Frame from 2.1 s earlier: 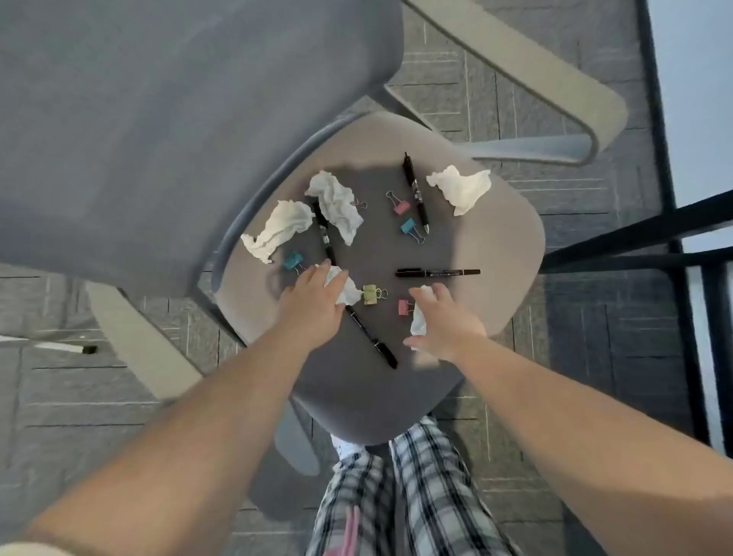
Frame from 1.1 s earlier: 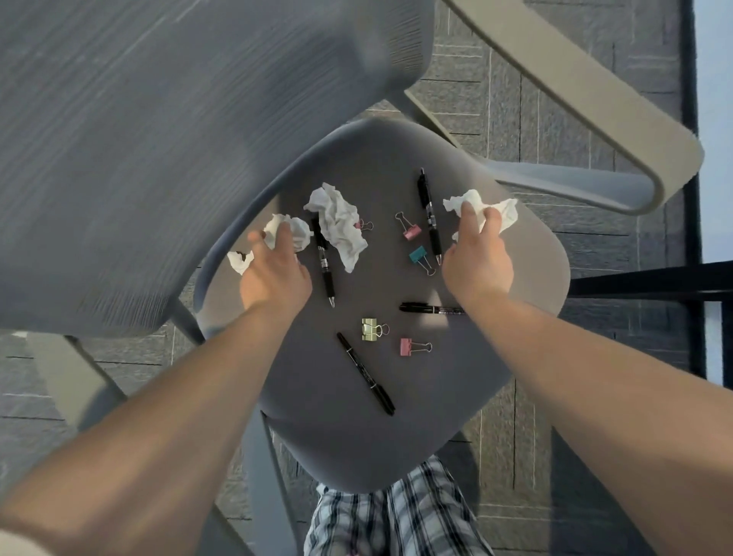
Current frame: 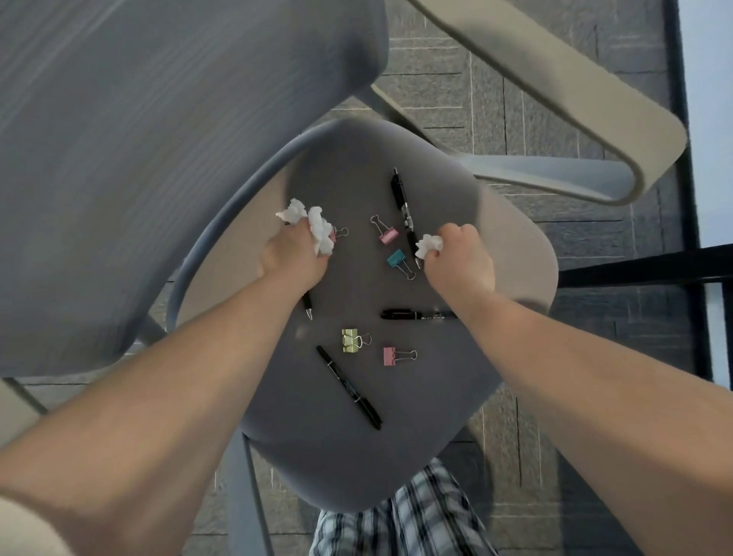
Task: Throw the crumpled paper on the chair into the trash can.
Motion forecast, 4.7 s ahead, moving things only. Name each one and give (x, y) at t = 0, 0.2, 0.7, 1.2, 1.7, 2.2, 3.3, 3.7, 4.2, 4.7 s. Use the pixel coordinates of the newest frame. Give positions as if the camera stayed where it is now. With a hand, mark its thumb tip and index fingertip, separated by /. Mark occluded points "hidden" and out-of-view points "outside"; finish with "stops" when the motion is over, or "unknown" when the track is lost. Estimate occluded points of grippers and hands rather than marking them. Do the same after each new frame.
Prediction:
crumpled white paper: (314, 225) (307, 223) (375, 271) (494, 497) outside outside outside outside outside hidden
crumpled white paper: (428, 245) (434, 248) (466, 317) outside outside outside hidden hidden hidden hidden
left hand: (326, 250)/(307, 230) (307, 246)/(302, 229) (366, 307)/(367, 282) outside/(500, 540) outside outside outside outside outside outside/(521, 536)
right hand: (440, 246)/(444, 240) (444, 246)/(450, 245) (481, 322)/(484, 309) outside outside outside outside outside outside outside

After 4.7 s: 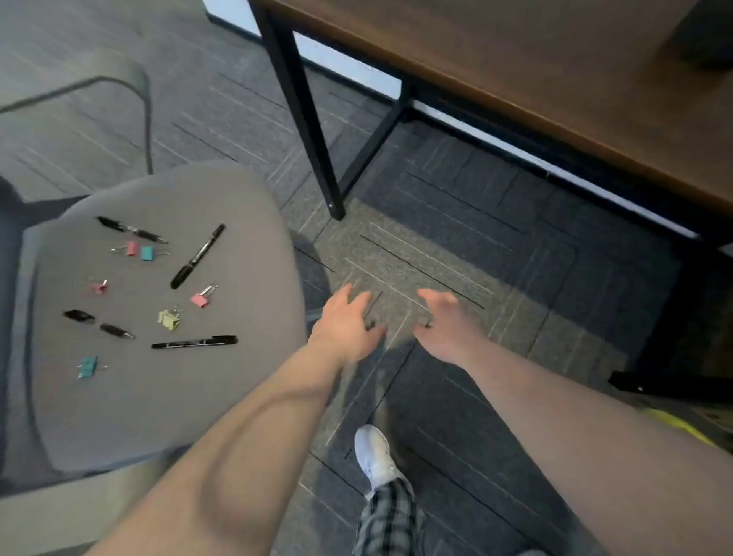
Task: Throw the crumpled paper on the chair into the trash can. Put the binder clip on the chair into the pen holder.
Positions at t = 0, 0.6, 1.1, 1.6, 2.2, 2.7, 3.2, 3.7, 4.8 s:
yellow binder clip: (168, 319) (168, 319) (151, 306) hidden hidden hidden hidden hidden hidden
teal binder clip: (88, 367) (88, 367) (88, 367) hidden hidden (64, 307) hidden hidden hidden
pink binder clip: (100, 287) (100, 287) (100, 287) (100, 287) (100, 287) (100, 287) (103, 284) (111, 286) (125, 250)
pink binder clip: (132, 248) (132, 248) (132, 248) (132, 248) (132, 248) (110, 252) (115, 258) hidden (164, 220)
left hand: (384, 325)/(364, 289) (181, 332)/(165, 304) (155, 329)/(156, 305) (81, 332)/(79, 324) (93, 353)/(75, 351) (68, 304)/(55, 307) (107, 283)/(90, 288) (112, 286)/(101, 296) (123, 251)/(116, 252)
right hand: (411, 322)/(417, 286) (227, 314)/(215, 285) (194, 301)/(190, 298) (134, 265)/(135, 258) (145, 270)/(144, 259) (109, 257)/(114, 248) (122, 263)/(129, 257) (124, 265)/(123, 260) (167, 220)/(170, 214)

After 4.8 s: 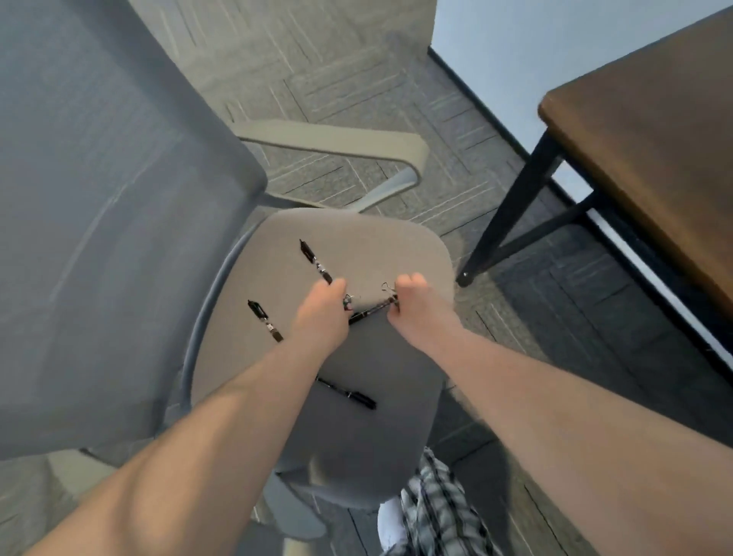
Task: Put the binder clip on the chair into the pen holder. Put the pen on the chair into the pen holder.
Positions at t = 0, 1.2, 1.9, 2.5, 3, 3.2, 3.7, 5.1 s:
pink binder clip: (347, 302) outside outside hidden hidden hidden hidden hidden
pink binder clip: (392, 295) outside outside hidden hidden hidden hidden hidden
left hand: (347, 304)/(340, 300) outside outside outside outside outside outside (291, 323)/(272, 295)
right hand: (399, 302)/(400, 294) outside outside outside outside outside outside (378, 319)/(348, 291)

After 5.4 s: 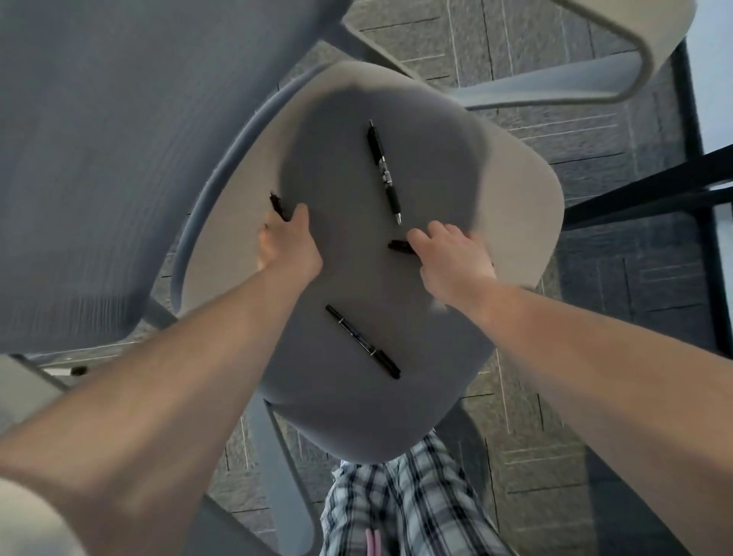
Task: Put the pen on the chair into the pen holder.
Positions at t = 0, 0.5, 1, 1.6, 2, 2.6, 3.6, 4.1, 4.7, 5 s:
black click pen: (281, 210) (368, 258) (384, 323) (355, 303) (527, 275) hidden hidden outside outside outside
black click pen: (385, 173) (381, 168) (371, 203) (427, 245) outside hidden outside outside outside outside
black marker pen: (404, 248) (396, 169) (382, 199) (437, 249) (709, 311) hidden hidden outside outside outside
black marker pen: (363, 342) (363, 342) (372, 355) (366, 305) (576, 279) hidden hidden outside outside outside
left hand: (302, 252)/(298, 207) (373, 296)/(369, 239) (372, 350)/(380, 309) (330, 315)/(335, 304) (515, 302)/(514, 295) unknown
right hand: (437, 256)/(418, 236) (387, 180)/(405, 168) (392, 218)/(398, 198) (453, 270)/(446, 263) (695, 349)/(679, 347) unknown

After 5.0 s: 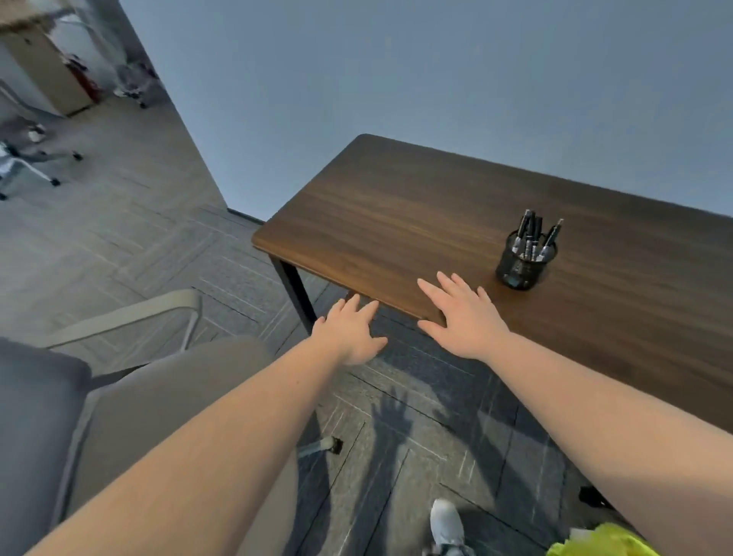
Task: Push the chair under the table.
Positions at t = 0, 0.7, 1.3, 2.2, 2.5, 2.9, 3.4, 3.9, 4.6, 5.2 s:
gray office chair: (143, 407) (143, 407) (143, 407) outside outside outside outside outside outside outside
left hand: (389, 336)/(375, 297) outside/(16, 551) outside outside outside outside outside outside outside outside
right hand: (417, 317)/(419, 276) (127, 525)/(110, 454) outside outside outside outside outside unknown

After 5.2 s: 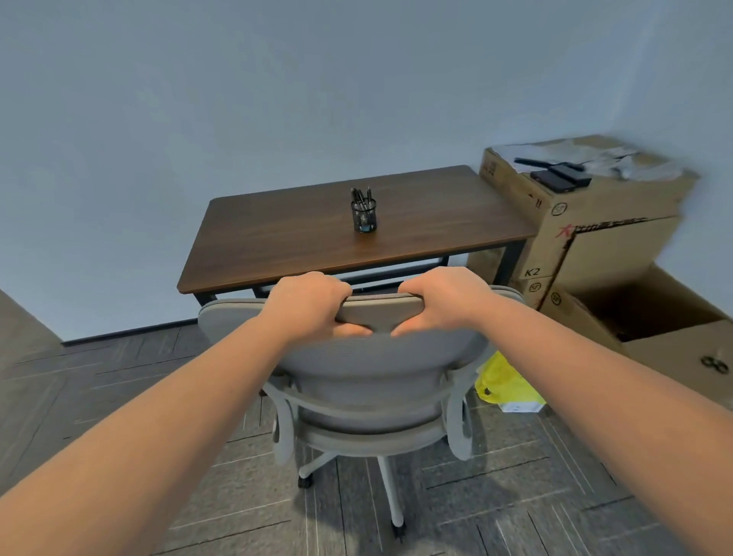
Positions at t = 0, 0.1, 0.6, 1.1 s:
gray office chair: (366, 384) (371, 368) (390, 324) (404, 315)
left hand: (370, 329)/(338, 311) (377, 313)/(346, 297) (419, 271)/(387, 259) (430, 265)/(401, 252)
right hand: (389, 330)/(406, 310) (395, 314)/(408, 296) (429, 273)/(445, 254) (438, 270)/(452, 246)

